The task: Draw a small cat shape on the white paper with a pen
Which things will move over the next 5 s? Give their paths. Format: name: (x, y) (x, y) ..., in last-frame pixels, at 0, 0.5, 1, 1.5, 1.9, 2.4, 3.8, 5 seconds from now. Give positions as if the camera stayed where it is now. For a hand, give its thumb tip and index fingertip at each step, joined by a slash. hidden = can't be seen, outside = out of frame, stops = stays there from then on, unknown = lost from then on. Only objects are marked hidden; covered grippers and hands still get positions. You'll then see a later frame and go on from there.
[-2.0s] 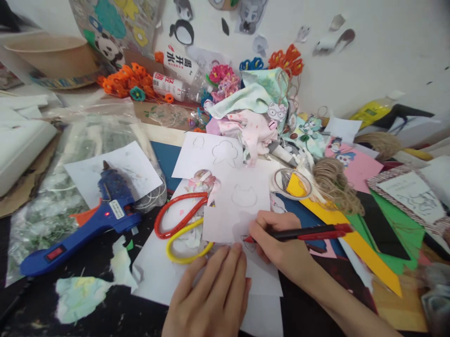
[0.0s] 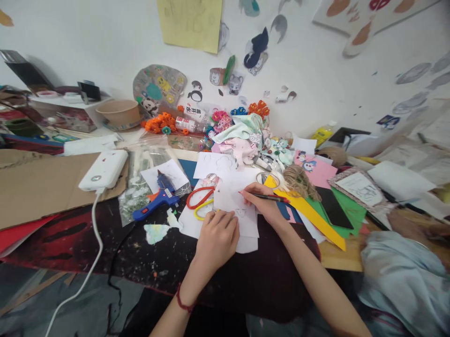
red and black pen: (264, 197) (275, 193) (264, 199) stops
right hand: (241, 191)/(244, 193) (254, 189)/(263, 199) (243, 197)/(251, 207) (244, 199)/(250, 208) stops

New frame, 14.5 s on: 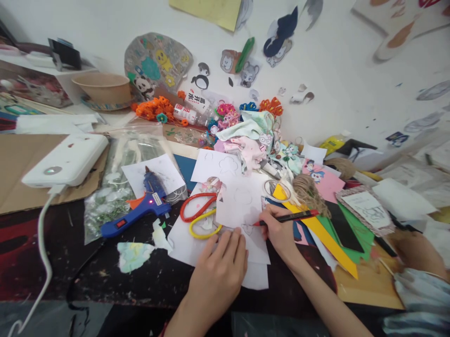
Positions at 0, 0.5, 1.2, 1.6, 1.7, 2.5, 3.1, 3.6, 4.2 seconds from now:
right hand: (260, 214)/(264, 226) (255, 208)/(262, 226) (252, 210)/(260, 226) (251, 212)/(260, 228) (252, 212)/(260, 228) (251, 210)/(259, 227) (250, 212)/(259, 228) stops

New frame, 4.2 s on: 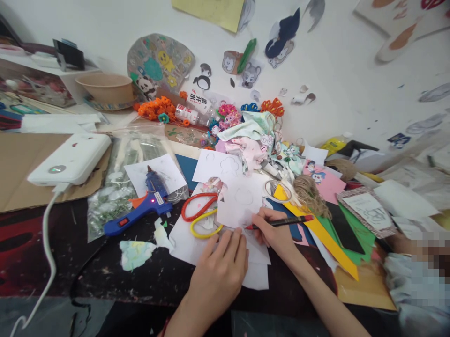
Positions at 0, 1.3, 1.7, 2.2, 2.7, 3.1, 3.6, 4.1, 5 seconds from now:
red and black pen: (279, 223) (289, 228) (285, 223) (290, 226) (289, 226) (293, 227) (284, 224) (282, 225) (281, 226)
right hand: (250, 215)/(260, 231) (260, 217)/(268, 234) (257, 207)/(262, 208) (261, 218)/(268, 232) (259, 219)/(266, 232) (261, 212)/(268, 229) (253, 213)/(262, 230) (250, 214)/(260, 231) (250, 217)/(260, 233)

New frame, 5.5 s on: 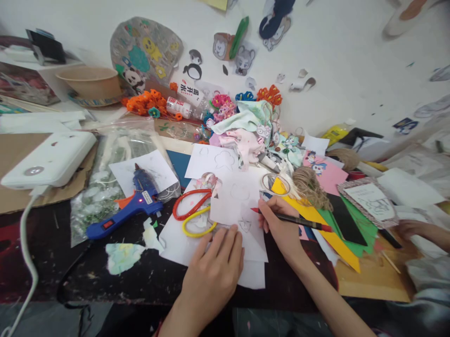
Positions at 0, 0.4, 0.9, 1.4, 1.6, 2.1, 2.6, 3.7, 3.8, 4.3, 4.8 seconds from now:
red and black pen: (292, 219) (286, 217) (282, 216) (280, 216) (277, 219) (277, 219) (276, 220) (287, 218) stops
right hand: (258, 200)/(264, 215) (253, 202)/(261, 220) (252, 202)/(258, 219) (250, 205)/(258, 223) (245, 210)/(255, 227) (246, 209)/(255, 227) (244, 210)/(254, 227) (258, 209)/(266, 225) stops

